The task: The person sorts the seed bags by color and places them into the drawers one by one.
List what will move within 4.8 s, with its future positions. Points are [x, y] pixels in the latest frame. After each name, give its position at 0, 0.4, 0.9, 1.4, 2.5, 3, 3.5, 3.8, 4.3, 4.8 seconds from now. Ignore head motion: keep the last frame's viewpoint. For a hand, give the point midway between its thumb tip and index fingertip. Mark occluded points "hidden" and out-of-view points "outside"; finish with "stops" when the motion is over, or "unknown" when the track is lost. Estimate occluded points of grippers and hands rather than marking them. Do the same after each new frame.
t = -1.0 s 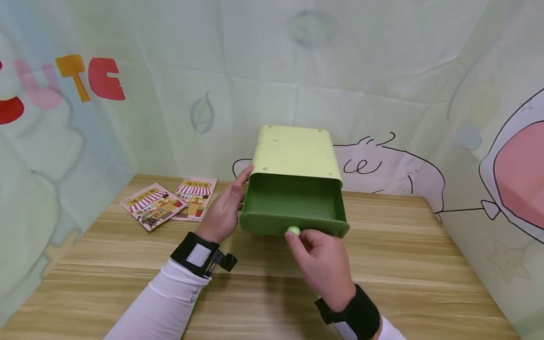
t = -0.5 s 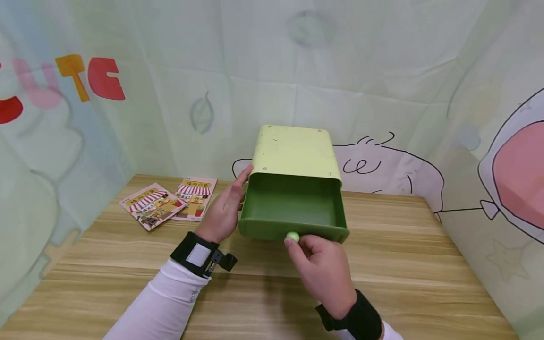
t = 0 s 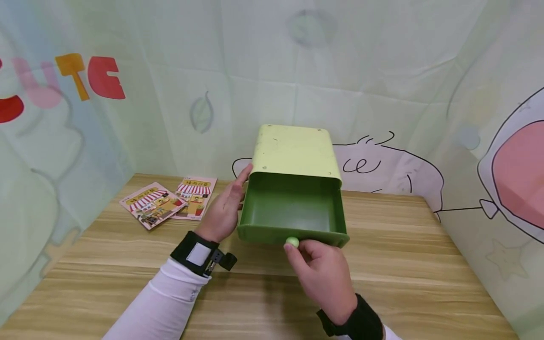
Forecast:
pink seed packet: [153, 205] [153, 205] [153, 205] [153, 203] [159, 219] [151, 222] [150, 219] [148, 214] [151, 200] [159, 189]
left hand: [236, 174] [233, 176] [209, 185] [169, 206] [148, 238] [142, 229] [132, 218] [129, 212] [130, 199] [135, 189]

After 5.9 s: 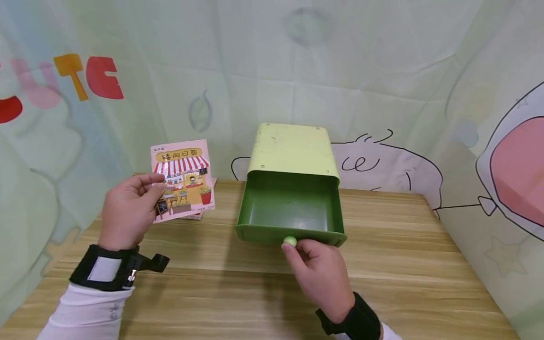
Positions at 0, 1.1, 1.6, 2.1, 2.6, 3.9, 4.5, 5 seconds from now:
pink seed packet: [183, 180] [210, 188] [220, 200] [239, 214] [251, 216] [264, 211] [271, 203] [274, 200]
left hand: [158, 180] [182, 185] [194, 191] [211, 201] [224, 202] [239, 197] [244, 193] [247, 192]

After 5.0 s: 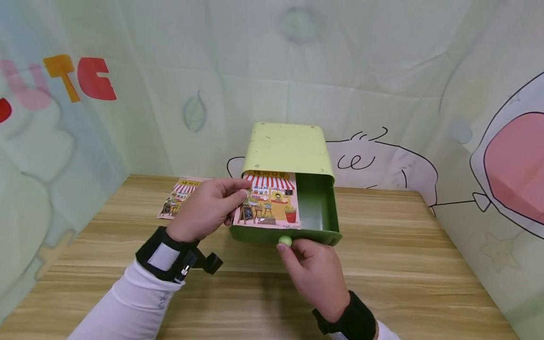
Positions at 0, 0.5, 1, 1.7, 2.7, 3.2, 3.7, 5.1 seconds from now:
left hand: [241, 190] [243, 188] [246, 187] [249, 186] [245, 184] [210, 168] [179, 177] [161, 190]

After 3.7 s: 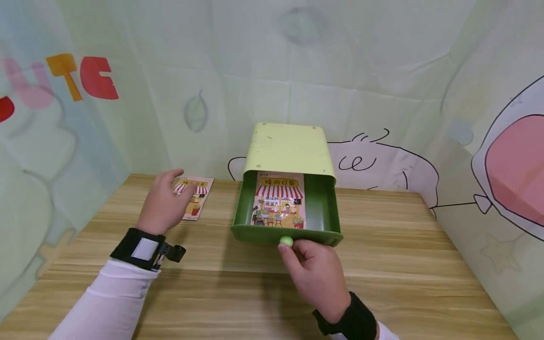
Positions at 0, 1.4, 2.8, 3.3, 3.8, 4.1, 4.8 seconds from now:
pink seed packet: [194, 197] [194, 197] [180, 203] [179, 207] [176, 206] [177, 201] [177, 183]
left hand: [181, 176] [162, 190] [168, 211] [159, 207] [157, 207] [152, 204] [150, 186]

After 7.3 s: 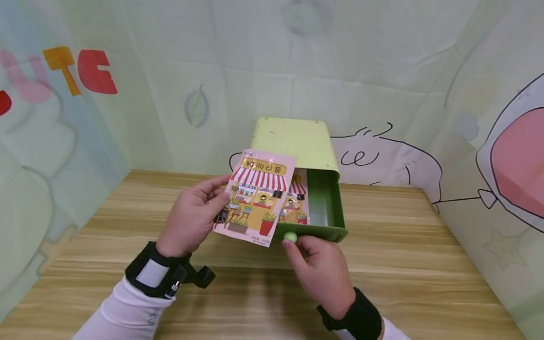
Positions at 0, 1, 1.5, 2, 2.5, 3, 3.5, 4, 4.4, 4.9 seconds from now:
pink seed packet: [256, 197] [261, 206] [263, 213] [265, 215] [269, 210] [272, 201] [273, 197] stops
left hand: [224, 185] [230, 191] [232, 197] [236, 198] [241, 192] [244, 185] [246, 183] [247, 180] stops

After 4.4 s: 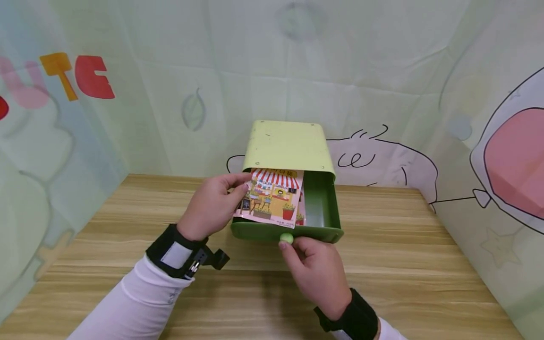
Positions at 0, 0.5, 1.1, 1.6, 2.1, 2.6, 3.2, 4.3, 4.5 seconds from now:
left hand: [243, 180] [244, 178] [249, 180] [250, 185] [240, 178] [235, 168] [233, 170] [230, 173] [229, 175]

